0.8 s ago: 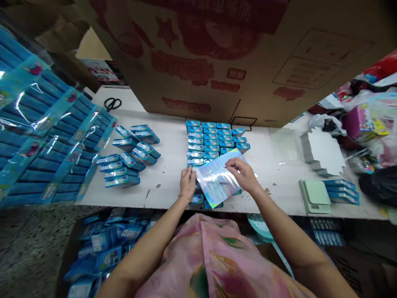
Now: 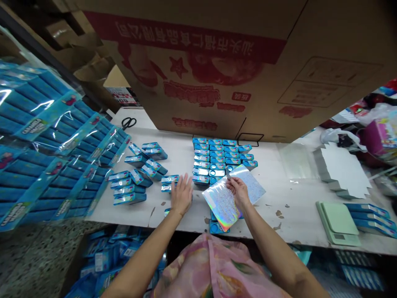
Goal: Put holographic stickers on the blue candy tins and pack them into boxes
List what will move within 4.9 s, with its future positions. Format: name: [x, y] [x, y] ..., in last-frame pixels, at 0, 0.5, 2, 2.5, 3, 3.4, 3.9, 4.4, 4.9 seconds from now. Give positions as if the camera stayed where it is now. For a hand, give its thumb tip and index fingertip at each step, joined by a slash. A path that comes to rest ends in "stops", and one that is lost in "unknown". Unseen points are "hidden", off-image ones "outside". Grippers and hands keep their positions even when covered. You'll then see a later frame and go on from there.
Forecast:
group of blue candy tins: [172, 184] [162, 182] stops
row of blue candy tins: [201, 168] [198, 159] [168, 166] stops
left hand: [192, 187]/[192, 176] [206, 168]/[207, 159] [198, 160]/[205, 154] [191, 145]/[196, 146] [190, 145]/[188, 141] [192, 147]/[193, 144] [204, 155]/[205, 155] [223, 176]/[223, 178] [223, 174]/[223, 176]
right hand: [231, 179]/[232, 178] [229, 178]/[229, 178] [233, 173]/[232, 172] [202, 150]/[203, 153] [200, 144]/[199, 146] [203, 145]/[202, 143] [231, 156]/[226, 153] [229, 181]/[224, 175] [229, 177]/[224, 171]

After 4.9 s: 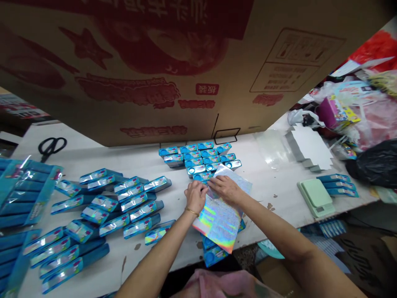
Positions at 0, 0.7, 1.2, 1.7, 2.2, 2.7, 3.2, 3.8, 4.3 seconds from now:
holographic sticker sheet: [223, 208] [221, 204] [225, 206] [224, 215] [219, 216] [219, 216] [219, 216] [219, 216] [222, 215]
pair of blue candy tins: [172, 156] [172, 156] [172, 156] [172, 156] [172, 156] [172, 156] [172, 156] [163, 158] [125, 165]
holographic sticker strip: hidden hidden [191, 205] [194, 200] [180, 176] [162, 153] [165, 152] hidden hidden
left hand: [207, 188]/[207, 190] [198, 210]/[194, 204] [195, 208]/[190, 203] [194, 200]/[189, 197] [170, 177]/[171, 174] [154, 151]/[149, 146] [158, 157]/[161, 151] [165, 163]/[169, 151] [197, 200]/[195, 198]
right hand: [215, 190]/[207, 183] [204, 196]/[199, 190] [197, 205]/[192, 202] [202, 205]/[199, 205] [186, 171]/[188, 173] [169, 148]/[168, 150] [171, 150]/[168, 149] [206, 170]/[199, 165] [206, 194]/[201, 189]

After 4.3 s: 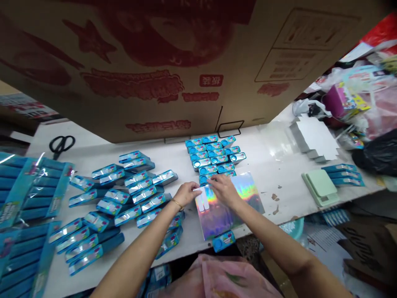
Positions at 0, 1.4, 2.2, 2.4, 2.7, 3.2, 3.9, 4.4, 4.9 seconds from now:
holographic sticker sheet: [228, 204] [221, 198] [221, 198] [221, 198] [222, 198] [221, 196] [220, 192] [220, 192] [222, 195]
holographic sticker strip: hidden [189, 149] [191, 143] [194, 141] stops
holographic sticker strip: hidden hidden hidden hidden hidden [214, 179] [190, 149] [193, 147] [197, 147]
left hand: [204, 191]/[202, 190] [185, 150]/[181, 145] [182, 148]/[183, 144] [196, 164]/[196, 164] [204, 177]/[204, 180] [204, 174]/[203, 177] [186, 150]/[182, 146] [184, 154]/[185, 150] [206, 178]/[204, 177]
right hand: [212, 185]/[207, 181] [196, 144]/[196, 146] [199, 144]/[194, 141] [212, 151]/[206, 146] [211, 181]/[206, 177] [216, 175]/[215, 179] [198, 147]/[197, 149] [200, 148]/[196, 146] [215, 169]/[209, 165]

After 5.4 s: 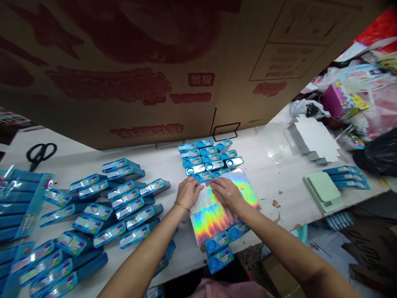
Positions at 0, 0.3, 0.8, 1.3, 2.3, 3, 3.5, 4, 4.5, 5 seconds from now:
holographic sticker strip: hidden hidden hidden hidden hidden hidden [205, 182] [201, 184] [186, 172] [188, 163]
left hand: [202, 186]/[200, 189] [202, 185]/[201, 189] [202, 185]/[201, 188] [202, 184]/[201, 187] [202, 185]/[201, 188] [201, 184]/[202, 187] [201, 184]/[202, 185] [182, 181]/[193, 180] [181, 172]/[177, 166] [181, 164]/[177, 159]
right hand: [213, 190]/[208, 184] [211, 190]/[205, 185] [211, 189]/[205, 184] [208, 187]/[204, 180] [209, 185]/[207, 185] [210, 185]/[204, 181] [210, 190]/[208, 189] [207, 184]/[206, 184] [194, 168]/[194, 168] [195, 160]/[193, 157]

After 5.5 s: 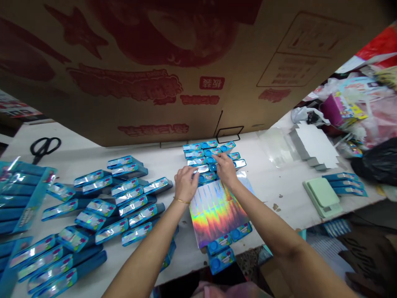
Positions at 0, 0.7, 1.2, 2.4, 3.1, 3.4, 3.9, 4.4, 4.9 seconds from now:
holographic sticker strip: hidden hidden [212, 182] [196, 171] [201, 170] [201, 170] [201, 170] hidden hidden
holographic sticker strip: hidden hidden hidden hidden hidden hidden [208, 187] [199, 179] [201, 178]
left hand: [198, 175]/[199, 170] [214, 184]/[213, 186] [202, 182]/[200, 178] [188, 172]/[188, 171] [212, 186]/[211, 187] [213, 185]/[211, 187] [200, 186]/[196, 181] [194, 180]/[188, 173] [193, 179]/[190, 172]
right hand: [218, 163]/[210, 158] [224, 195]/[219, 193] [220, 176]/[219, 178] [205, 169]/[205, 167] [224, 187]/[218, 182] [231, 195]/[227, 194] [214, 181]/[213, 183] [208, 176]/[206, 178] [208, 176]/[206, 176]

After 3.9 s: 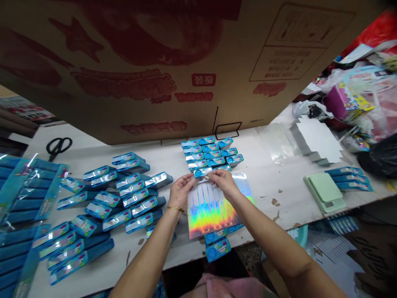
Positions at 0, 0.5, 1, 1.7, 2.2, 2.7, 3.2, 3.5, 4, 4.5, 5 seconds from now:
holographic sticker sheet: [219, 204] [219, 204] [219, 204] [219, 204] [227, 204] [243, 209] [234, 210] stops
holographic sticker strip: [202, 180] [195, 172] [197, 172] [203, 172] hidden hidden hidden hidden hidden hidden hidden
holographic sticker strip: hidden hidden hidden hidden hidden hidden [205, 191] [199, 186] [199, 183] stops
left hand: [194, 178]/[192, 174] [190, 173]/[185, 168] [190, 173]/[187, 167] [190, 175]/[191, 175] [221, 184]/[218, 180] [226, 181]/[227, 182] [190, 189]/[198, 186] [193, 185]/[189, 180] [192, 181]/[188, 175] [189, 190]/[195, 183] [197, 185]/[194, 176]
right hand: [208, 173]/[208, 175] [203, 170]/[202, 171] [204, 170]/[202, 170] [224, 170]/[216, 167] [230, 185]/[223, 181] [246, 187]/[245, 190] [213, 181]/[212, 183] [205, 182]/[204, 181] [206, 179]/[204, 178] [214, 184]/[208, 180] [206, 178]/[201, 179]

